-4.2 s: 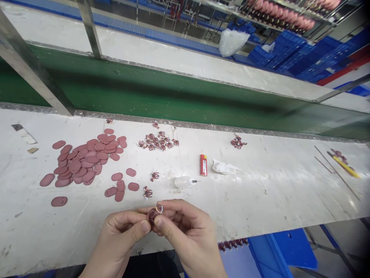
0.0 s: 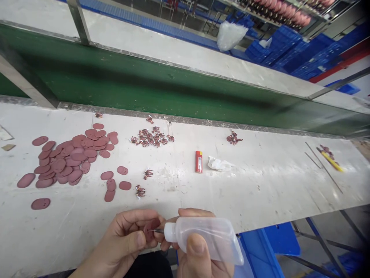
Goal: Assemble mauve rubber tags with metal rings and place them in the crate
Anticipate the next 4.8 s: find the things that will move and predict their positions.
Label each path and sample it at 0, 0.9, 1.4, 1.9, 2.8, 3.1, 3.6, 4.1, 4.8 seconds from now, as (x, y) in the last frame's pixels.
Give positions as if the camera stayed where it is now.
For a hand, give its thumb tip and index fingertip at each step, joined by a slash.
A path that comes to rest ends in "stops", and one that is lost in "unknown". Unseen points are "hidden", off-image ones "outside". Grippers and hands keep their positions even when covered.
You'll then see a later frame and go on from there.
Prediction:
clear plastic glue bottle: hidden hidden (213, 246) (216, 229) (201, 192) stops
mauve oval rubber tag: (150, 232) (150, 229) (150, 229) (150, 229) (114, 214) (115, 216) (135, 222) (136, 219) (139, 217)
small maroon piece with silver ring: (148, 174) (148, 174) (148, 174) (148, 174) (155, 177) (157, 178) (144, 218) (144, 216) (146, 213)
left hand: (150, 232)/(156, 215) (145, 231)/(154, 214) (143, 232)/(153, 214) (142, 232)/(151, 212) (110, 210)/(117, 200) (111, 214)/(119, 201) (136, 226)/(136, 207) (136, 221)/(134, 228) (136, 221)/(137, 229)

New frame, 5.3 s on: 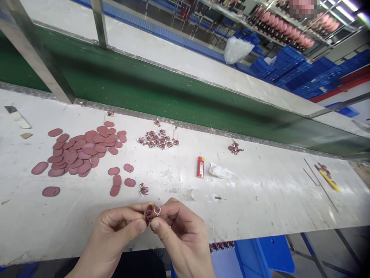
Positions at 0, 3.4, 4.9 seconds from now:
mauve oval rubber tag: (114, 171) (163, 226) (162, 221)
left hand: (146, 217)/(146, 225) (166, 222)/(158, 208) (162, 218)/(164, 210)
right hand: (153, 219)/(155, 219) (226, 204)/(197, 194) unknown

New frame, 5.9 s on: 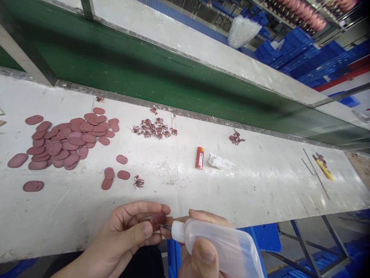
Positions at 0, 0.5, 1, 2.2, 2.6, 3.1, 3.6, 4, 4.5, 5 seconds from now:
clear plastic glue bottle: (220, 246) (227, 247) (223, 247) (203, 185) stops
mauve oval rubber tag: (158, 220) (158, 221) (158, 220) (109, 201) (131, 210) (134, 211) (138, 212) stops
small maroon piece with silver ring: (139, 182) (139, 182) (139, 182) (148, 183) (141, 211) (142, 208) stops
left hand: (156, 218)/(160, 207) (156, 218)/(160, 208) (156, 218)/(160, 206) (103, 199)/(110, 190) (127, 210)/(129, 197) (133, 214)/(130, 219) (137, 212)/(135, 224) (138, 213)/(136, 223) (138, 215)/(136, 217) (137, 218)/(136, 219)
right hand: (202, 230)/(195, 217) (208, 228)/(200, 219) (208, 229)/(200, 217) (140, 182)/(141, 186) (139, 211)/(139, 210) (139, 208)/(139, 208) (143, 208)/(143, 210) (145, 209)/(144, 209) (145, 213)/(144, 213) (146, 212)/(145, 212)

